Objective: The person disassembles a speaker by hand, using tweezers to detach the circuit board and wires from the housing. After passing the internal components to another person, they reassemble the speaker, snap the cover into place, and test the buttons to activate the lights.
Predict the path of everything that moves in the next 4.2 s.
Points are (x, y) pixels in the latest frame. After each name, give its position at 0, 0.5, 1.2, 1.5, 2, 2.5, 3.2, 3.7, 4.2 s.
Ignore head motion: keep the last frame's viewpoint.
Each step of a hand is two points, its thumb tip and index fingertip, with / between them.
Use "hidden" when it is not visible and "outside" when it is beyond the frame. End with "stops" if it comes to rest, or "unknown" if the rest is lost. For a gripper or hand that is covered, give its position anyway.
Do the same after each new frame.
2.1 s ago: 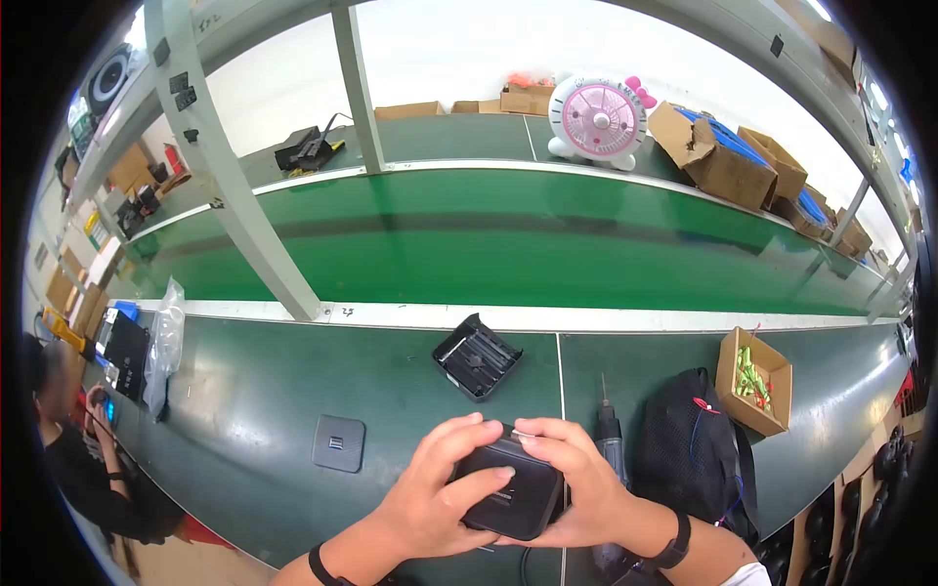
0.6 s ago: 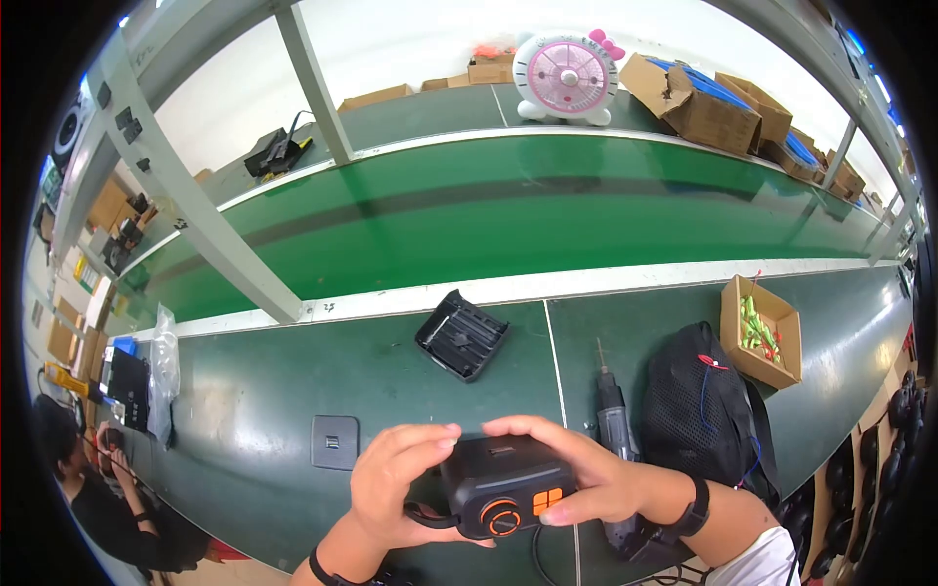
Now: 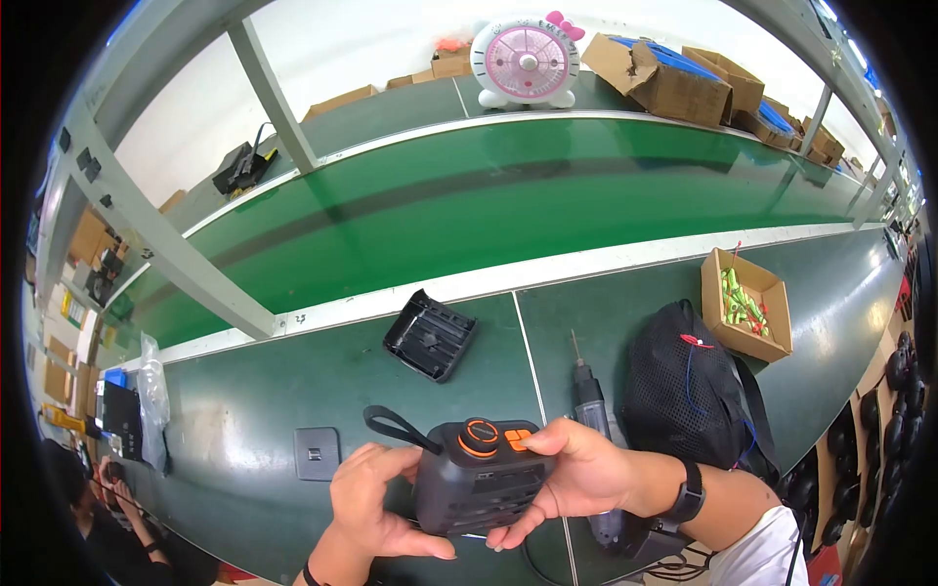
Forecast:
black portable speaker with orange controls: (481, 478) (480, 480) (484, 480) (484, 479) (484, 479) (474, 475) (457, 474) stops
left hand: (470, 554)/(414, 459) (472, 553)/(413, 465) (473, 548)/(417, 463) (473, 548)/(419, 462) (474, 546)/(420, 462) (461, 548)/(423, 427) (467, 535)/(421, 445) (462, 525)/(426, 465) (464, 526)/(426, 465)

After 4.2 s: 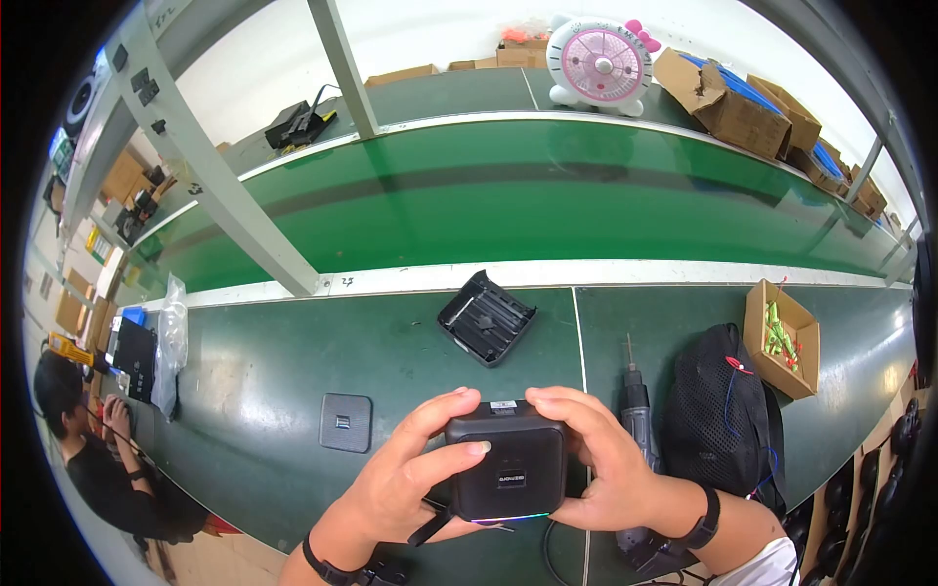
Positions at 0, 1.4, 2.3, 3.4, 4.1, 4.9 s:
black portable speaker with orange controls: (507, 464) (512, 516) (500, 524) (492, 505) (483, 522) (490, 504)
left hand: (501, 516)/(487, 448) (511, 571)/(509, 464) (466, 516)/(496, 473) (478, 533)/(496, 464) (344, 543)/(491, 483) outside/(488, 503)
right hand: (532, 503)/(535, 402) (533, 570)/(513, 449) (530, 559)/(516, 484) (527, 528)/(511, 445) (519, 555)/(501, 465) (521, 523)/(490, 451)

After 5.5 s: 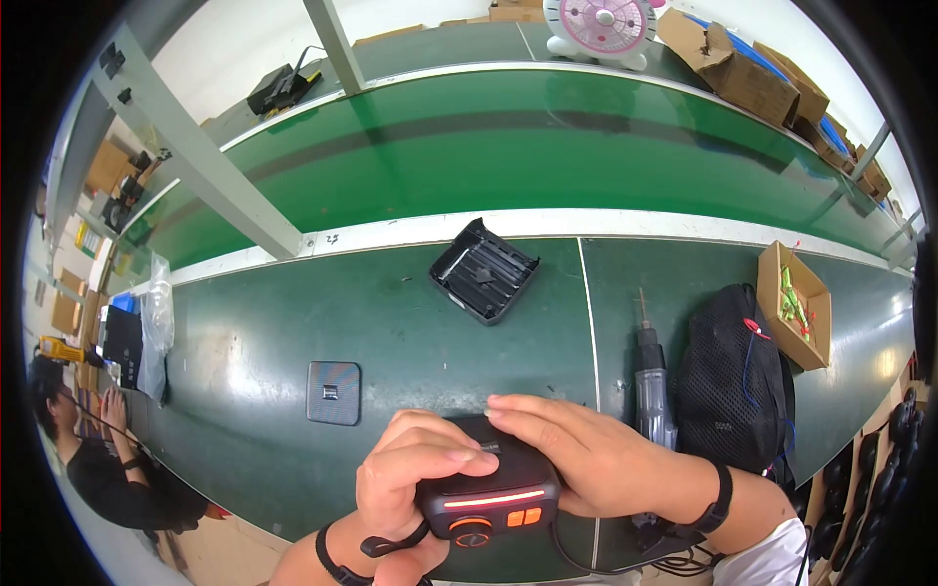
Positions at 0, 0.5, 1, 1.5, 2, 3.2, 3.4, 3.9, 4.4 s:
black portable speaker with orange controls: (492, 482) (494, 482) (494, 476) (504, 465) (516, 462) (527, 463) (529, 463) (531, 467) (523, 471)
left hand: outside/(460, 455) outside/(456, 459) outside/(435, 451) (478, 580)/(454, 404) (531, 550)/(494, 407) (494, 538)/(484, 465) (493, 547)/(482, 461) (504, 546)/(492, 457) (529, 532)/(518, 418)
right hand: (530, 485)/(496, 412) (530, 486)/(497, 413) (535, 478)/(497, 417) (553, 454)/(518, 424) (546, 457)/(521, 406) (529, 529)/(538, 356) (534, 538)/(538, 354) (539, 549)/(537, 354) (547, 553)/(522, 376)

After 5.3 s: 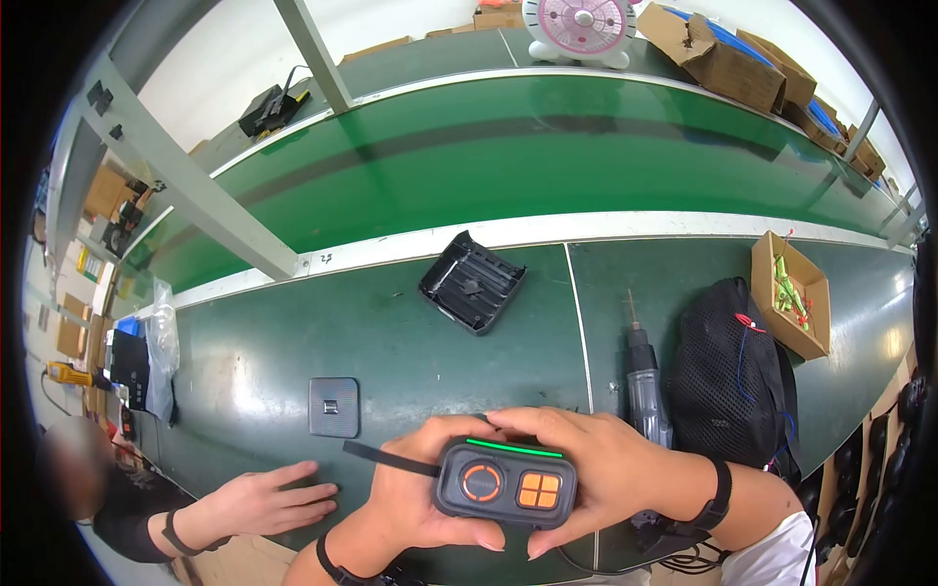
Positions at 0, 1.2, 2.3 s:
black portable speaker with orange controls: (506, 481) (655, 341) (544, 399)
left hand: (508, 549)/(484, 428) (563, 569)/(571, 520) (456, 526)/(425, 471)
right hand: (529, 558)/(495, 410) (744, 334)/(637, 312) (560, 506)/(569, 323)

